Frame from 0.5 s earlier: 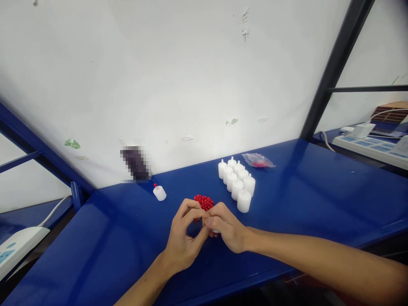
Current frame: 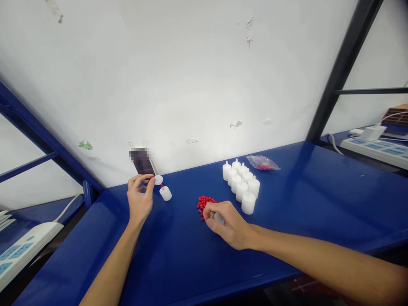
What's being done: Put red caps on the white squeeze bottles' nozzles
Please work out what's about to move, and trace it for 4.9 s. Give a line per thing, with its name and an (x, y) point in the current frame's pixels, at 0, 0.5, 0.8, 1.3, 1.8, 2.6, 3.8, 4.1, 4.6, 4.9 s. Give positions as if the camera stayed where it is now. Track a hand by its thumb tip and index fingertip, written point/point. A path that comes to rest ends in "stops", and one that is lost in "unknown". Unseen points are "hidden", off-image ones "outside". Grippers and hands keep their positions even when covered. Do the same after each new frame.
white nozzle top: (158, 180) (164, 188) (166, 188) (166, 188) (166, 188) (166, 188) (166, 188) (166, 188) (166, 188) hidden
white nozzle top: (219, 218) (222, 213) (221, 211) (217, 210) (217, 210) (215, 215) (212, 216) (214, 216) (161, 183) (165, 184)
left hand: (154, 178)/(152, 176) (169, 189)/(168, 183) (203, 220)/(200, 220) (200, 214)/(202, 217) (202, 215)/(204, 218) (206, 203)/(207, 205) (211, 211)/(212, 212) (210, 213)/(213, 214) (156, 177)/(156, 177) (161, 180)/(160, 178)
right hand: (205, 222)/(209, 227) (212, 206)/(219, 221) (214, 200)/(218, 214) (210, 196)/(213, 217) (210, 197)/(214, 217) (206, 198)/(211, 223) (203, 204)/(205, 208) (203, 207)/(204, 203) (260, 201)/(265, 196) (252, 200)/(248, 193)

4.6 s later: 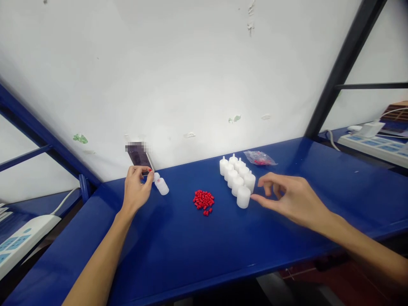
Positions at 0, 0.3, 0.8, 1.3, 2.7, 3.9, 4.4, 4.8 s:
stack of white nozzle tops: (244, 197) (243, 196) (231, 226) (224, 198) hidden (226, 207) (217, 207) hidden
left hand: (152, 171)/(152, 171) (157, 175)/(156, 172) (197, 209)/(201, 207) (205, 214)/(209, 213) (210, 210)/(211, 211) (201, 208)/(204, 202) (203, 209)/(210, 204) (210, 217)/(217, 213)
right hand: (255, 195)/(260, 191) (247, 195)/(244, 188) (228, 231)/(220, 232) (213, 201)/(220, 206) (206, 207)/(205, 212) (203, 201)/(204, 206) (213, 208)/(213, 209) (213, 214)/(211, 210)

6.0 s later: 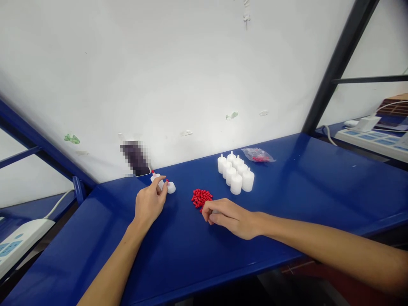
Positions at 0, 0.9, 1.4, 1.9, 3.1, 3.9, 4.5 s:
stack of white nozzle tops: hidden (221, 219) (226, 216) (222, 219) (226, 204) (221, 200) hidden
white nozzle top: hidden hidden (217, 212) (214, 212) (167, 180) (169, 183) (169, 183)
left hand: (168, 186)/(168, 180) (198, 210)/(201, 209) (208, 209)/(207, 209) (210, 210)/(210, 210) (164, 179)/(163, 177) (204, 216)/(209, 211) (209, 214)/(210, 217)
right hand: (212, 217)/(210, 225) (216, 225)/(217, 220) (215, 207)/(217, 216) (215, 216)/(215, 220) (205, 222)/(219, 212) (209, 194)/(210, 205) (209, 218)/(220, 224)

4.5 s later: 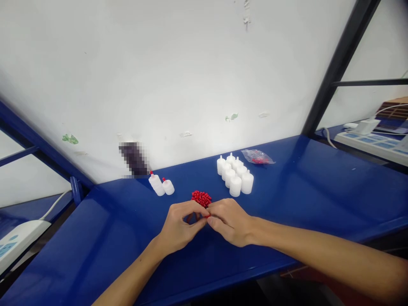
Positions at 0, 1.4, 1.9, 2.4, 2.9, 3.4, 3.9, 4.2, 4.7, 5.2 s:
stack of white nozzle tops: hidden hidden hidden hidden (214, 216) (217, 223) (189, 199) (176, 188) (159, 173) (163, 179)
left hand: (208, 217)/(208, 219) (165, 178)/(165, 174) (192, 212)/(196, 208) (193, 214)/(196, 213) (203, 215)/(208, 210) (212, 219)/(213, 221) (216, 222)/(220, 220) (218, 225)/(220, 221) (154, 169)/(154, 168) (161, 172)/(162, 169)
right hand: (208, 221)/(219, 227) (207, 209)/(209, 213) (213, 211)/(208, 209) (213, 213)/(211, 215) (217, 222)/(207, 206) (213, 222)/(205, 207) (214, 221)/(208, 211) (212, 222)/(207, 209) (244, 176)/(245, 179) (255, 177)/(256, 172)

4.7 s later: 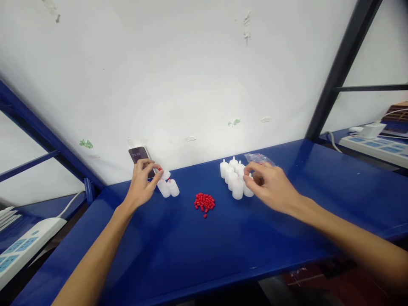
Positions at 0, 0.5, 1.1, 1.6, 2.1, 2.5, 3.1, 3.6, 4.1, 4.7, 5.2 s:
stack of white nozzle tops: (249, 189) (249, 189) (254, 207) (221, 227) (211, 205) (213, 214) (208, 223) (204, 230) (209, 239) (211, 216) (209, 217)
left hand: (161, 171)/(161, 170) (168, 174)/(168, 171) (205, 219)/(207, 217) (200, 207)/(209, 205) (196, 200)/(195, 198) (204, 209)/(205, 208) (211, 218)/(213, 217) (169, 200)/(166, 203) (177, 206)/(175, 209) (196, 209)/(198, 211) (201, 210)/(204, 215)
right hand: (244, 178)/(245, 181) (256, 179)/(257, 174) (252, 199)/(249, 198) (209, 232)/(214, 239) (204, 203)/(209, 215) (207, 203)/(211, 219) (204, 214)/(218, 225) (205, 238)/(193, 232) (211, 250)/(206, 248) (207, 221)/(206, 224) (203, 223)/(209, 226)

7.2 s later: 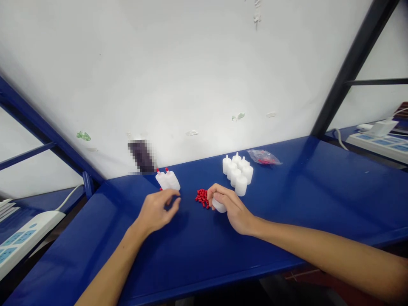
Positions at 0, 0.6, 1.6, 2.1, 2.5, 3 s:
stack of white nozzle tops: (219, 205) (222, 211) (219, 213) (218, 215) (220, 214) hidden
white nozzle top: hidden hidden hidden (157, 186) (164, 191) (163, 191)
left hand: (177, 197)/(178, 194) (197, 195)/(198, 194) (214, 216)/(217, 215) (154, 182)/(151, 183) (160, 186)/(159, 185) (198, 202)/(201, 200)
right hand: (214, 193)/(210, 204) (213, 198)/(217, 216) (209, 210)/(215, 220) (200, 217)/(209, 223) (214, 208)/(213, 216) (204, 228)/(216, 238)

